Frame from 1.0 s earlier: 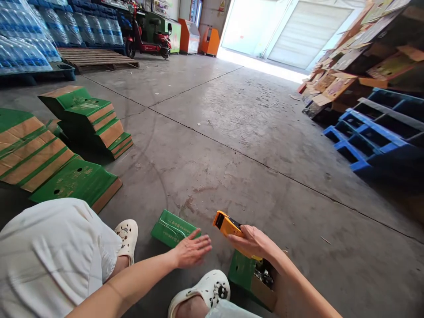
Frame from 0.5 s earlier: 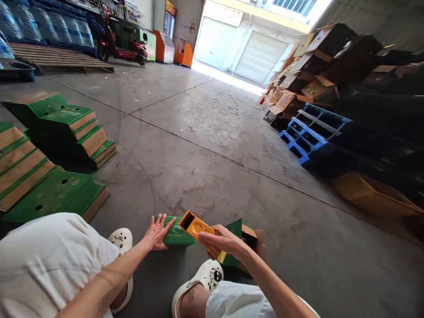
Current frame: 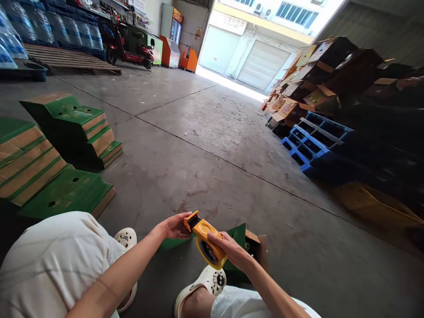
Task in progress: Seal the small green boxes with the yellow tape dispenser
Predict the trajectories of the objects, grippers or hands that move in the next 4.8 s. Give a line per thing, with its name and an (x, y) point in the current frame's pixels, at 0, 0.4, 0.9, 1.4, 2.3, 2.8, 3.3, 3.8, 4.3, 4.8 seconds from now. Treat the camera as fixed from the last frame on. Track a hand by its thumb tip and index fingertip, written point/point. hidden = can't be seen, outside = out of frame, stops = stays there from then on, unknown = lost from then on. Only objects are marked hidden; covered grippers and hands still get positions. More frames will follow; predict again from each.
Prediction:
yellow tape dispenser: (207, 238) (203, 239) (205, 259) (198, 257) (196, 258) (192, 248) (196, 252) (192, 251) (179, 219) (181, 222)
small green box: (174, 240) (174, 240) (174, 240) (174, 240) (177, 230) (181, 229) (177, 224) (173, 222) (170, 209) (169, 211)
left hand: (192, 212)/(194, 224) (193, 222)/(191, 224) (179, 208)/(179, 211) (176, 212)/(177, 214) (179, 223)/(182, 215) (168, 251)/(178, 222) (166, 236)/(175, 210) (166, 226)/(171, 206) (163, 224)/(165, 211) (169, 222)/(168, 213)
right hand: (207, 234)/(207, 244) (203, 236)/(202, 245) (200, 252)/(204, 266) (194, 250)/(197, 263) (192, 254)/(194, 264) (187, 241)/(187, 252) (193, 246)/(194, 259) (188, 242)/(190, 255) (176, 215)/(175, 222) (178, 216)/(177, 224)

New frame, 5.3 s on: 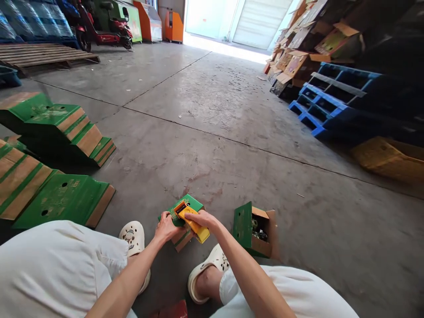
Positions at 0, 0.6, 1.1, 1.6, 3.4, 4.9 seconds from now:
yellow tape dispenser: (192, 221) (207, 234) (199, 233) (195, 227) (198, 232) (231, 219)
small green box: (182, 221) (183, 215) (180, 211) (179, 206) (180, 212) (164, 204)
left hand: (185, 226)/(176, 218) (176, 214)/(169, 213) (169, 207)/(165, 198) (174, 222)/(176, 197) (175, 226)/(175, 202) (177, 220)/(188, 216)
right hand: (185, 212)/(189, 218) (198, 229)/(208, 244) (193, 227)/(199, 237) (189, 222)/(194, 232) (190, 230)/(194, 229) (230, 223)/(244, 234)

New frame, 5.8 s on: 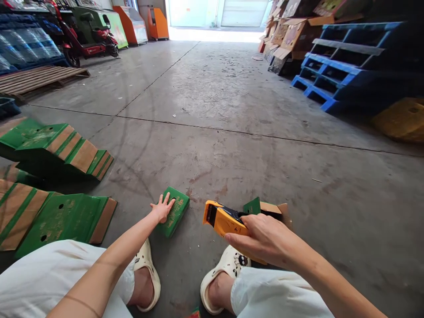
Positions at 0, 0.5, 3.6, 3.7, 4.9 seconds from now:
yellow tape dispenser: (229, 224) (228, 221) (271, 196) (266, 198) (227, 213)
small green box: (172, 211) (170, 212) hidden hidden (7, 236)
small green box: (265, 212) (265, 212) (276, 233) (251, 227) (179, 232)
left hand: (160, 222)/(175, 201) (160, 219)/(176, 202) (245, 223)/(246, 222) (212, 214)/(220, 214) (176, 228)/(172, 215)
right hand: (229, 232)/(249, 244) (229, 229)/(249, 240) (269, 198)/(278, 212) (263, 201)/(272, 214) (217, 219)/(228, 220)

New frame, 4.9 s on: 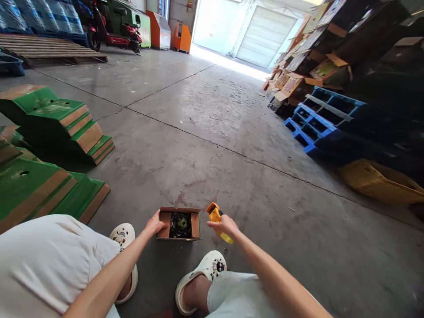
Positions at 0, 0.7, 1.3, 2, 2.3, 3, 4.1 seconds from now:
yellow tape dispenser: (217, 219) (208, 221) (206, 220) (210, 211) (201, 209) (201, 208) (197, 206)
left hand: (167, 225)/(164, 212) (174, 207)/(169, 211) (170, 210)/(166, 209) (166, 222)/(164, 212) (167, 219)/(166, 209) (185, 256)/(191, 234) (176, 237)/(187, 220)
right hand: (207, 223)/(216, 226) (197, 223)/(205, 226) (196, 224)/(205, 227) (201, 216)/(206, 219) (193, 219)/(200, 217) (193, 217)/(200, 216) (193, 216)/(197, 211)

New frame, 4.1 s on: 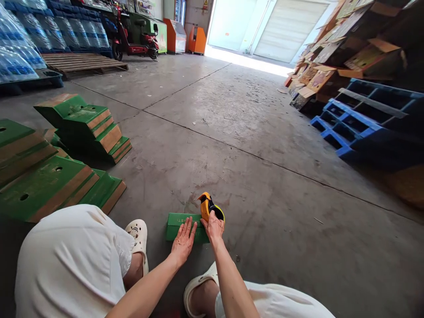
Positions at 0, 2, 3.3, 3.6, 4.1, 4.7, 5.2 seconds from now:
yellow tape dispenser: (209, 208) (185, 222) hidden (195, 228) (193, 226) stops
left hand: (186, 239)/(198, 223) (178, 203)/(177, 209) (153, 196)/(154, 198) (153, 195)/(155, 196) (155, 200)/(157, 201) (167, 209)/(167, 211) (168, 202)/(167, 202)
right hand: (204, 219)/(208, 214) (187, 237)/(184, 227) unknown

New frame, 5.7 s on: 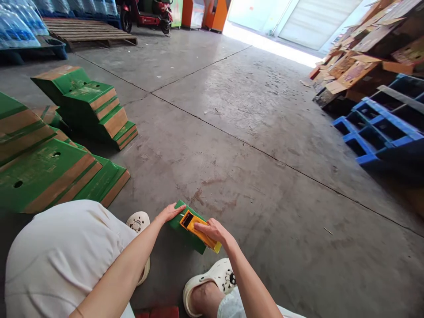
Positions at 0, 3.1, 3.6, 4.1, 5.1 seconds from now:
yellow tape dispenser: (199, 231) (243, 271) (235, 264) (228, 259) (228, 252)
left hand: (185, 205)/(179, 204) (196, 259)/(218, 239) (198, 257)/(217, 234) (199, 259)/(216, 234) (182, 245)/(202, 223)
right hand: (195, 226)/(202, 235) (235, 266)/(242, 268) unknown

